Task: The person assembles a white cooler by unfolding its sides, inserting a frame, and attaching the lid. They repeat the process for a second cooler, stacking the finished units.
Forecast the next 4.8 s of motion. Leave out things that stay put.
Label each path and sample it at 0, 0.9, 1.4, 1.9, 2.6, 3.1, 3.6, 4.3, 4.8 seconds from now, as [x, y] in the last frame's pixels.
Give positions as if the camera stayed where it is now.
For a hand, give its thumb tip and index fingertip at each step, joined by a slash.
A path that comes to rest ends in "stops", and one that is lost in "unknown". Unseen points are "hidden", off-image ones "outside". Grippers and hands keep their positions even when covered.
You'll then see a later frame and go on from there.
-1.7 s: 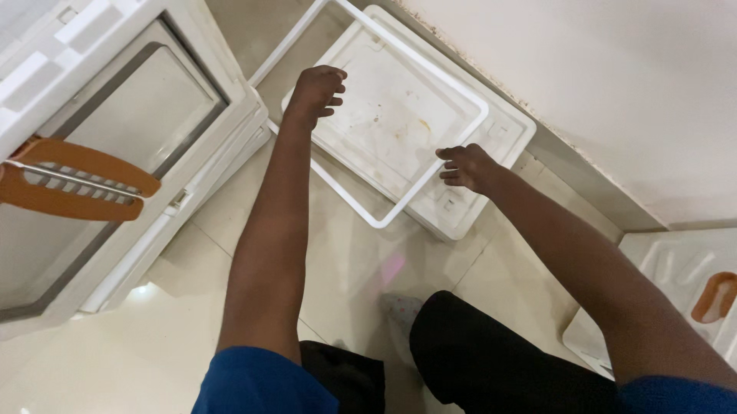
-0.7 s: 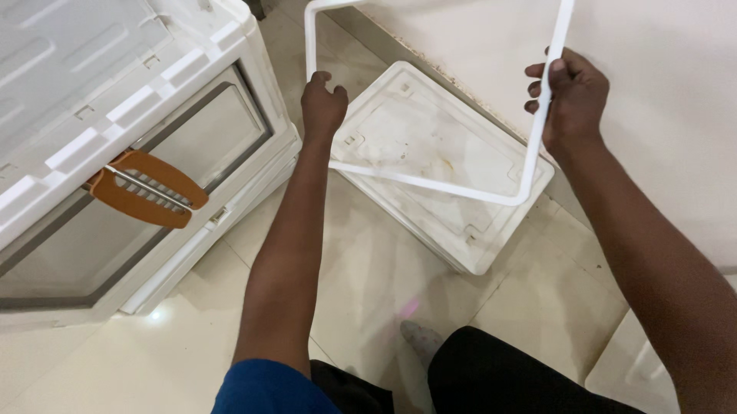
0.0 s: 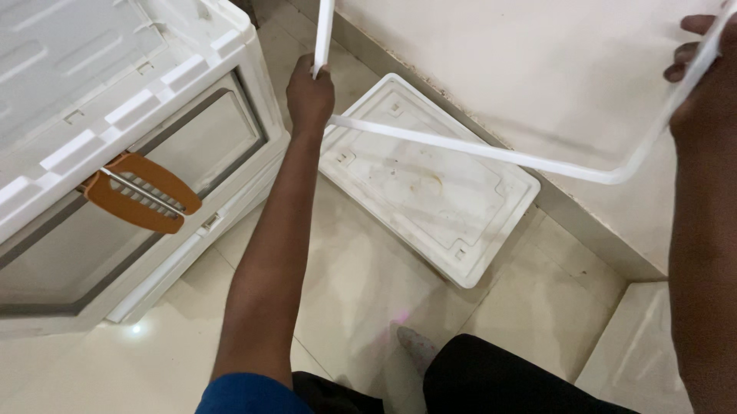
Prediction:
white rectangular plastic frame: [507, 58] outside outside outside [16, 31] [17, 42] [39, 37] [37, 57] [41, 61]
left hand: [324, 66]/[318, 56] outside outside outside outside outside outside outside outside
right hand: [714, 45]/[694, 34] outside outside outside outside outside outside outside outside

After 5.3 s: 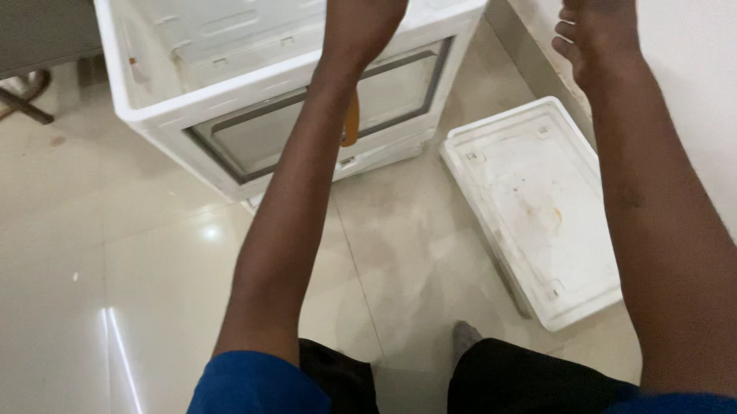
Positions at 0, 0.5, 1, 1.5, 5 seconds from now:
stained white lid: [547, 213] [547, 213] [484, 167] [484, 168] outside
right hand: outside [535, 131]/[533, 133] [539, 198]/[539, 199] [550, 218]/[554, 219] outside

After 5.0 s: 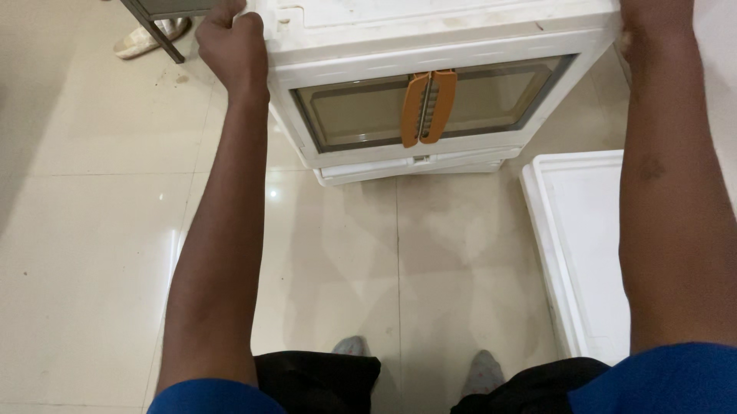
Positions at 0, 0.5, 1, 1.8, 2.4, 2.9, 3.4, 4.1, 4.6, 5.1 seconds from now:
stained white lid: [443, 12] [439, 15] outside outside outside outside outside outside outside outside
white folding box with orange handles: [428, 98] [428, 98] [423, 89] [443, 79] [474, 86] [502, 164] [574, 295] outside outside outside
left hand: [249, 26]/[240, 1] [256, 23]/[256, 17] [234, 32]/[226, 4] outside outside [212, 48]/outside [301, 196]/[305, 110] outside outside outside
right hand: outside outside outside outside outside outside/[688, 14] outside outside unknown

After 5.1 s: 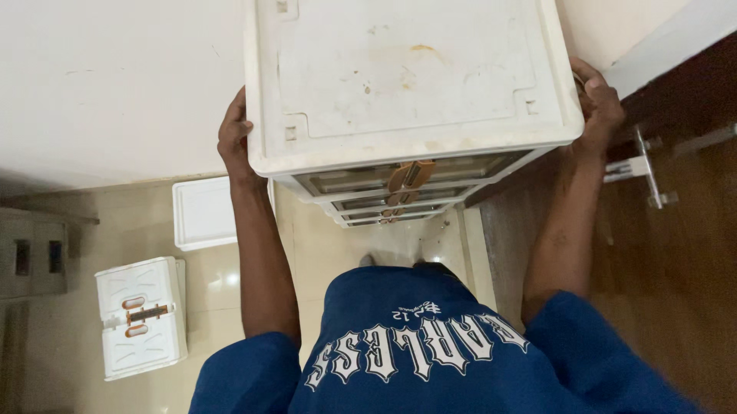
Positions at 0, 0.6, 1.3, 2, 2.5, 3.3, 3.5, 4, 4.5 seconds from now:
stained white lid: [409, 63] [420, 76] [422, 87] [416, 75] [407, 77] [317, 106] hidden hidden hidden
white folding box with orange handles: [412, 173] [418, 182] [425, 188] [413, 195] [421, 181] [407, 121] [407, 121] [407, 121] hidden
left hand: [244, 125]/[254, 81] [260, 131]/[263, 92] [273, 155]/[258, 115] [275, 157]/[265, 122] [267, 143]/[253, 125] [203, 292]/[204, 274] [166, 374]/[172, 351] outside outside
right hand: [591, 83]/[569, 60] [579, 117]/[582, 83] [566, 135]/[579, 92] [563, 132]/[568, 105] [557, 125]/[542, 109] [316, 197]/[302, 177] [229, 280]/[211, 260] [133, 404]/[104, 382] [61, 401]/[37, 386]

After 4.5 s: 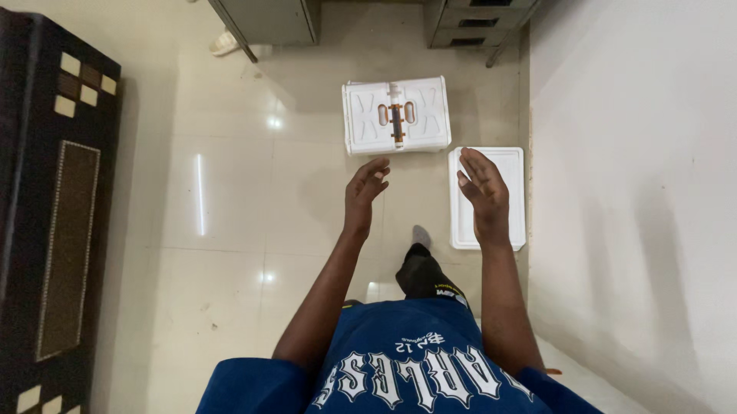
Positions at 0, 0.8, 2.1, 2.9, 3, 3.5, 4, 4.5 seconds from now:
white folding box with orange handles: [396, 115] [396, 115] [421, 121] [422, 129] [422, 127] [423, 124] [418, 148] [421, 147]
left hand: [378, 178]/[384, 160] [362, 103]/[366, 98] [410, 115]/[414, 115] [407, 136]/[405, 122] [407, 135]/[406, 122] [411, 131]/[408, 115] [384, 115]/[386, 109] [358, 99]/[362, 96]
right hand: [462, 181]/[470, 154] [402, 107]/[410, 93] [422, 120]/[426, 109] [420, 136]/[426, 121] [421, 135]/[427, 120] [422, 132]/[430, 120] [462, 141]/[476, 133] [517, 158]/[517, 150]

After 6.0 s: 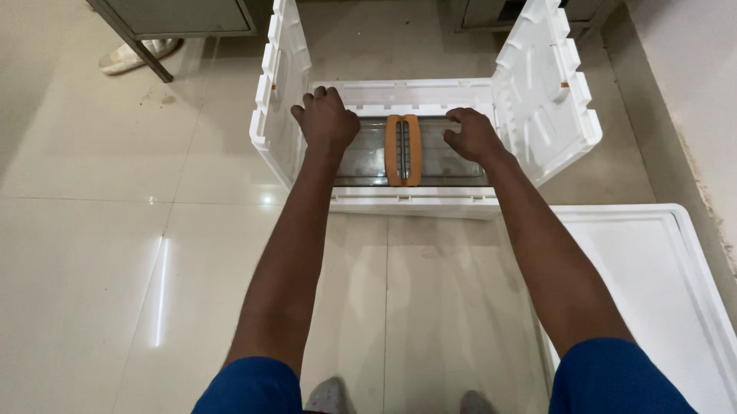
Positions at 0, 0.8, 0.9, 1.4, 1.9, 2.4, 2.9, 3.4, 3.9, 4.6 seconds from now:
white folding box with orange handles: [405, 144] [404, 130] [407, 131] [425, 118] [443, 111] [474, 114] [479, 115] [479, 116] [456, 122] [441, 122]
left hand: [342, 120]/[333, 104] [341, 94]/[322, 71] [340, 95]/[322, 71] [326, 83]/[325, 60] [314, 78]/[319, 75] [313, 86]/[321, 82] [320, 85]/[322, 81] [339, 70]/[339, 65] [527, 102]/[524, 96] [531, 100]/[531, 96]
right hand: [444, 134]/[450, 116] [385, 112]/[403, 91] [389, 112]/[406, 90] [400, 93]/[413, 76] [408, 81]/[413, 61] [417, 102]/[426, 87] [417, 116]/[425, 98] [429, 104]/[438, 96] [627, 78]/[625, 70] [615, 99]/[629, 97]

